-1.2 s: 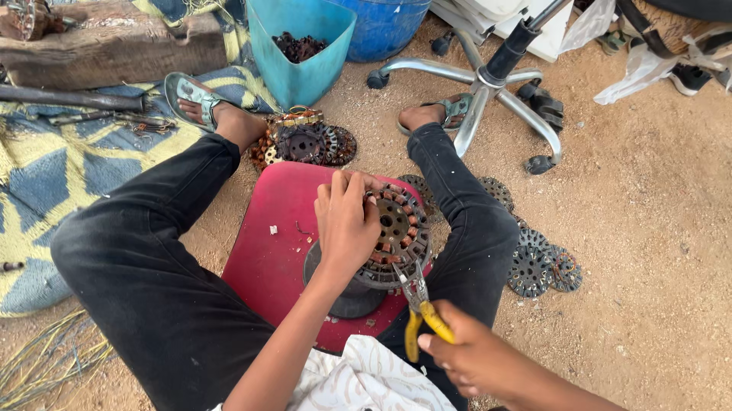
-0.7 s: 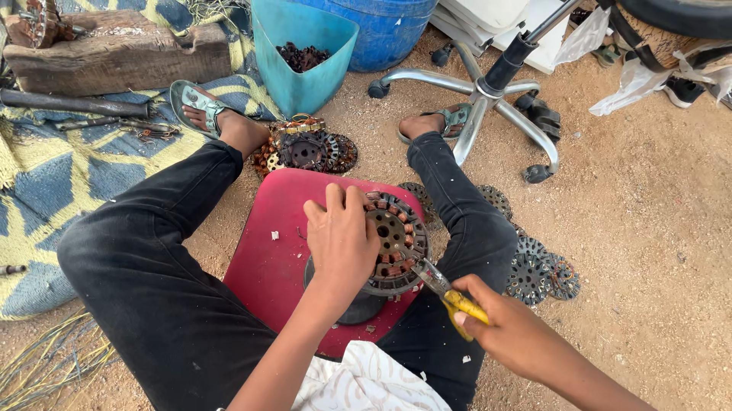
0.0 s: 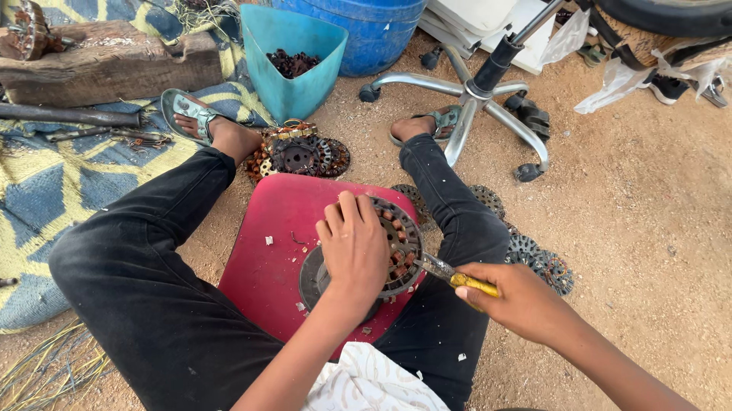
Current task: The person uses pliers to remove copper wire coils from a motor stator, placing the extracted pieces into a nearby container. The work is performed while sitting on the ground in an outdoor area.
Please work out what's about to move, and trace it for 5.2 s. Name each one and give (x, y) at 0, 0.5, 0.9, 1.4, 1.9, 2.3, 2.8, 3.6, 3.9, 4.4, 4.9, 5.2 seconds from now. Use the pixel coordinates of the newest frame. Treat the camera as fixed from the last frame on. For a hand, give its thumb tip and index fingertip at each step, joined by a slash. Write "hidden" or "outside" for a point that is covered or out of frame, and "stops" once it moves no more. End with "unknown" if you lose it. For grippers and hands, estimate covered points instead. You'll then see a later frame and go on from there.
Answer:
yellow-handled pliers: (453, 276) (452, 277) (451, 273) (447, 276) (444, 274) (445, 272) (443, 272) (440, 271) (438, 279) (434, 270) (440, 276) (452, 253)
left hand: (372, 226)/(360, 202) (412, 283)/(410, 240) (417, 281)/(408, 244) (407, 281)/(402, 243) (402, 277)/(394, 242) (315, 144)/(285, 120) (401, 240)/(388, 207) (416, 279)/(407, 245) (415, 272)/(415, 246) (414, 276)/(413, 241) (420, 268)/(417, 237) (420, 271)/(418, 228)
right hand: (454, 295)/(454, 276) (455, 291)/(451, 270) (451, 289)/(445, 264) (444, 289)/(444, 267) (434, 286)/(447, 281) (434, 285)/(444, 275) (433, 279)/(436, 270) (427, 283)/(443, 278) (418, 287)/(438, 282) (435, 282)/(446, 267) (421, 294)/(435, 301) (454, 267)/(462, 253)

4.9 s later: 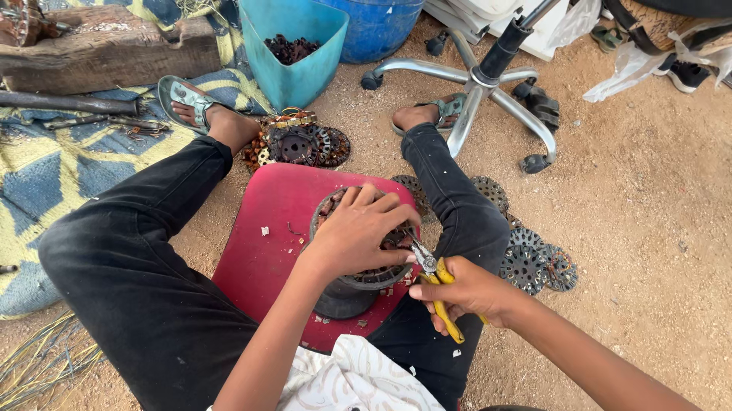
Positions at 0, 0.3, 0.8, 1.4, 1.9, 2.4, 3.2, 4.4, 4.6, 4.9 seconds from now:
yellow-handled pliers: (432, 272) (445, 248) (441, 257) (425, 266) (414, 261) (417, 271) (448, 241) (432, 288) stops
small copper wire coil piece: hidden hidden hidden hidden hidden hidden (425, 214) (306, 180) (309, 187) (323, 191)
left hand: (411, 264)/(408, 231) (410, 267)/(409, 222) (419, 241)/(399, 224) (377, 188)/(368, 184) (392, 198)/(378, 196) (398, 217)/(389, 208) (385, 195)/(390, 192) (332, 171)/(324, 172) (335, 178)/(320, 185) (345, 186)/(337, 187)
right hand: (412, 290)/(427, 297) (447, 263)/(455, 249) (422, 273)/(440, 250) (434, 283)/(434, 261) (417, 280)/(425, 263) (404, 284)/(412, 278) (437, 262)/(439, 260) (438, 299)/(437, 274) stops

